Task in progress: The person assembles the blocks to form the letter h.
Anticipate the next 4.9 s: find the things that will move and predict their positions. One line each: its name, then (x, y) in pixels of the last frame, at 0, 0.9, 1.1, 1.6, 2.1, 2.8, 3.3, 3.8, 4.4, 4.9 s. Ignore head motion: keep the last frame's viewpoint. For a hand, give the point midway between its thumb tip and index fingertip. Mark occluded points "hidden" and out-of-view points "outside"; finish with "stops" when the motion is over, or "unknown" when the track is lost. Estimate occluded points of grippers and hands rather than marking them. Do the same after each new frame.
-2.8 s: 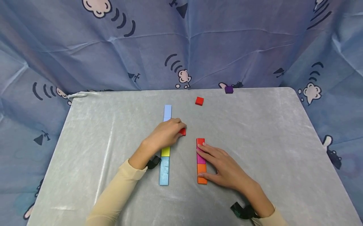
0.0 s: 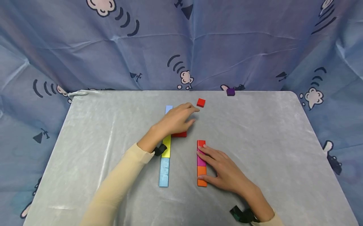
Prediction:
small red square block: (201, 103) hidden hidden (199, 107) (197, 114) (196, 126) (193, 133) stops
left hand: (203, 115) (211, 106) (209, 108) (208, 107) (204, 115) (205, 126) (202, 133) stops

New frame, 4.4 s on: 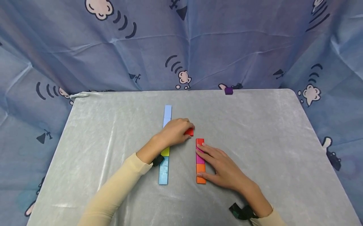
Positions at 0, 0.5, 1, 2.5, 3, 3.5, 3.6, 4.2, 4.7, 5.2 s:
purple square block: (229, 91) (229, 91) (229, 91) (229, 91) (229, 91) (229, 91) (229, 92) (229, 92) (221, 99) (213, 105)
left hand: (199, 132) (198, 132) (199, 132) (224, 111) (232, 105) (237, 98) (237, 98) (237, 100) (227, 105) (218, 106)

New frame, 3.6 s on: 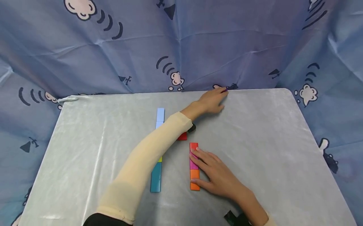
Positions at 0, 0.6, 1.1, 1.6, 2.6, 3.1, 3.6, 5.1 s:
purple square block: (223, 92) (223, 93) (216, 100) (207, 107) (201, 120) (197, 129) (194, 136) (193, 137)
left hand: (232, 99) (232, 101) (222, 107) (213, 107) (207, 121) (204, 129) (201, 136) (200, 137)

